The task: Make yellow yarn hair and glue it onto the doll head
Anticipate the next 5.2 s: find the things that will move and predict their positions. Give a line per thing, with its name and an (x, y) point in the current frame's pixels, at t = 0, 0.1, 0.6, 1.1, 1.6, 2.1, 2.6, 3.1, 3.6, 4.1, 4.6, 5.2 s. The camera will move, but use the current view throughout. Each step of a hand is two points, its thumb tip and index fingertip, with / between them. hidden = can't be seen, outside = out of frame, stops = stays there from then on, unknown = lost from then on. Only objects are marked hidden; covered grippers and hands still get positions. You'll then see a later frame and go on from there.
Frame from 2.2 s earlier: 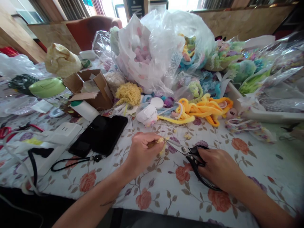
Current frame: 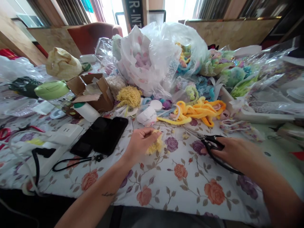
black-handled scissors: (207, 141) (216, 142) (254, 149) stops
fluffy yellow yarn strip: (155, 145) (154, 145) (158, 146) (159, 147) (145, 134) (153, 108) (226, 118) (218, 121) (216, 120) (215, 121) (212, 123) (210, 124)
left hand: (160, 132)/(159, 139) (160, 131)/(159, 139) (165, 138)/(165, 143) (166, 138)/(162, 144) (146, 121)/(148, 123) (157, 90)/(162, 90) (182, 148)/(173, 129) (171, 134)/(172, 136) (180, 133)/(182, 132) (193, 141)/(192, 139) (177, 131)/(185, 131) (180, 145)/(180, 146)
right hand: (211, 146)/(217, 149) (219, 145)/(225, 149) (176, 144)/(170, 135) (171, 135)/(168, 137) (184, 133)/(179, 137) (185, 132)/(181, 118) (219, 117)/(218, 120) (211, 123)/(212, 128) (209, 124)/(211, 129) (209, 125)/(210, 130) (206, 126)/(208, 131) (202, 128)/(206, 136)

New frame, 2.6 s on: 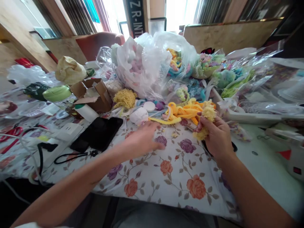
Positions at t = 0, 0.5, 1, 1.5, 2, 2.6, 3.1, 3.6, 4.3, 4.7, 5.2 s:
fluffy yellow yarn strip: (207, 117) (201, 119) (199, 119) (198, 120) (196, 121) (195, 123) (191, 123) (190, 123) (182, 134) (176, 143) (180, 149)
left hand: (166, 144)/(161, 127) (160, 132)/(161, 134) (169, 131)/(172, 131) (180, 138)/(180, 137) (165, 129)/(173, 129) (168, 142)/(169, 144) (80, 68)/(79, 69) (90, 76)/(86, 80) (167, 120)/(164, 123) (177, 134)/(176, 138) (171, 134)/(169, 128)
right hand: (201, 116)/(200, 118) (195, 122)/(196, 127) (193, 122)/(195, 127) (193, 123)/(194, 128) (190, 124)/(193, 129) (187, 126)/(191, 134) (184, 128)/(189, 134) (184, 129)/(189, 134) (184, 145)/(174, 128) (177, 150)/(170, 126) (173, 142)/(172, 143)

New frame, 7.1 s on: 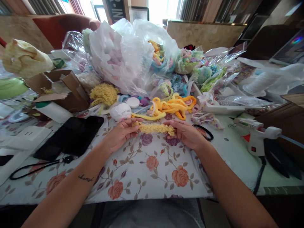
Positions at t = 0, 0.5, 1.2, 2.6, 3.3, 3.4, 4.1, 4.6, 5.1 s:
fluffy yellow yarn strip: (156, 128) (151, 132) (149, 134) (150, 133) (148, 133) (149, 132) (149, 131) (153, 138) (151, 130)
left hand: (140, 127)/(142, 120) (134, 133)/(132, 129) (144, 133)/(149, 129) (148, 133)/(150, 130) (143, 129)/(144, 122) (147, 132)/(147, 128) (147, 134)/(145, 133) (148, 141)/(148, 143) (140, 126)/(141, 129)
right hand: (170, 122)/(166, 123) (167, 132)/(168, 130) (154, 134)/(153, 138) (153, 135)/(150, 138) (153, 134)/(152, 137) (152, 134)/(151, 138) (152, 134)/(156, 141) (154, 140)/(160, 147) (155, 133)/(161, 141)

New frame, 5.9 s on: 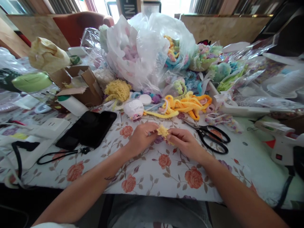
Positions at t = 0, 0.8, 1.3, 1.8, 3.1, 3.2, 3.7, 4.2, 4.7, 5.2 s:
fluffy yellow yarn strip: (162, 132) (162, 132) (167, 133) (162, 129) (170, 134) (171, 132) (167, 128) (169, 137) (152, 138) (152, 138)
left hand: (161, 132)/(163, 133) (156, 123)/(158, 119) (159, 131)/(157, 130) (149, 127)/(146, 127) (174, 138)/(177, 129) (174, 133)/(174, 131) (172, 130)/(167, 127) (174, 141)/(174, 133) (176, 131)/(178, 122) (140, 96)/(147, 97)
right hand: (168, 136)/(172, 143) (169, 135)/(175, 142) (169, 137)/(167, 133) (181, 130)/(179, 127) (178, 135)/(176, 133) (179, 132)/(179, 130) (174, 134)/(172, 126) (187, 121)/(188, 119) (182, 124)/(177, 121) (186, 120)/(179, 117)

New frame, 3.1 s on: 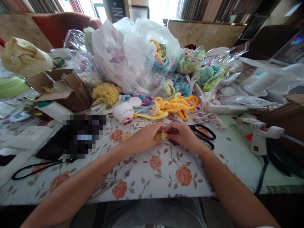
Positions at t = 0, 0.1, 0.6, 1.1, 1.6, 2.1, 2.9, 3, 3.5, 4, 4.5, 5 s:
fluffy yellow yarn strip: (160, 136) (160, 133) (156, 130) (158, 138) (142, 141) (142, 141) (142, 141) (142, 141) (140, 142) (141, 141) (182, 114) (135, 118)
doll head: (123, 113) (123, 113) (123, 113) (123, 113) (123, 113) (123, 113) (123, 113) (123, 113) (126, 110) (124, 110) (136, 126) (142, 132)
left hand: (163, 139)/(166, 130) (163, 135)/(163, 132) (160, 132)/(156, 129) (163, 143)/(163, 135) (165, 132)/(166, 124) (126, 100)/(133, 101) (52, 68)/(40, 65) (54, 63)/(43, 62) (130, 122)/(128, 101) (125, 112)/(120, 99) (144, 133)/(139, 112) (152, 143)/(147, 120)
right hand: (167, 136)/(165, 134) (168, 133)/(168, 131) (162, 135)/(161, 127) (174, 122)/(175, 120) (169, 125)/(165, 123) (172, 121)/(167, 118) (169, 123)/(167, 121) (165, 127)/(164, 123) (154, 146)/(148, 134) (156, 141)/(148, 136) (187, 114)/(188, 108) (149, 114)/(149, 108)

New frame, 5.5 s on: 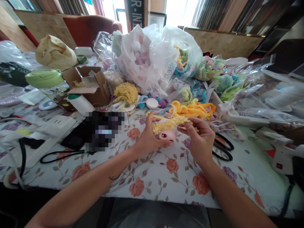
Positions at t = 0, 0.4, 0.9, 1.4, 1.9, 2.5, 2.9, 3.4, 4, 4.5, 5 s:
fluffy yellow yarn strip: (171, 122) (168, 121) (168, 121) (166, 119) (166, 117) (166, 116) (168, 117) stops
doll head: (167, 134) (165, 132) (167, 130) (166, 128) (165, 126) (165, 125) (168, 126) (169, 126) stops
left hand: (174, 142)/(157, 111) (167, 138)/(159, 118) (165, 134)/(157, 120) (164, 131)/(155, 121) (161, 128)/(153, 120) (161, 128)/(152, 120) (163, 131)/(154, 119) (156, 124)/(157, 124) (159, 125)/(156, 126) (160, 127)/(157, 129) (157, 125)/(156, 117)
right hand: (188, 123)/(188, 120) (185, 124)/(185, 121) (180, 127)/(182, 124) (177, 129)/(178, 126) (177, 127)/(178, 128) (175, 131)/(177, 129) (178, 128)/(179, 128) (178, 128)/(179, 127) (182, 126)/(182, 126) (182, 126)/(183, 128) (179, 126)/(179, 130)

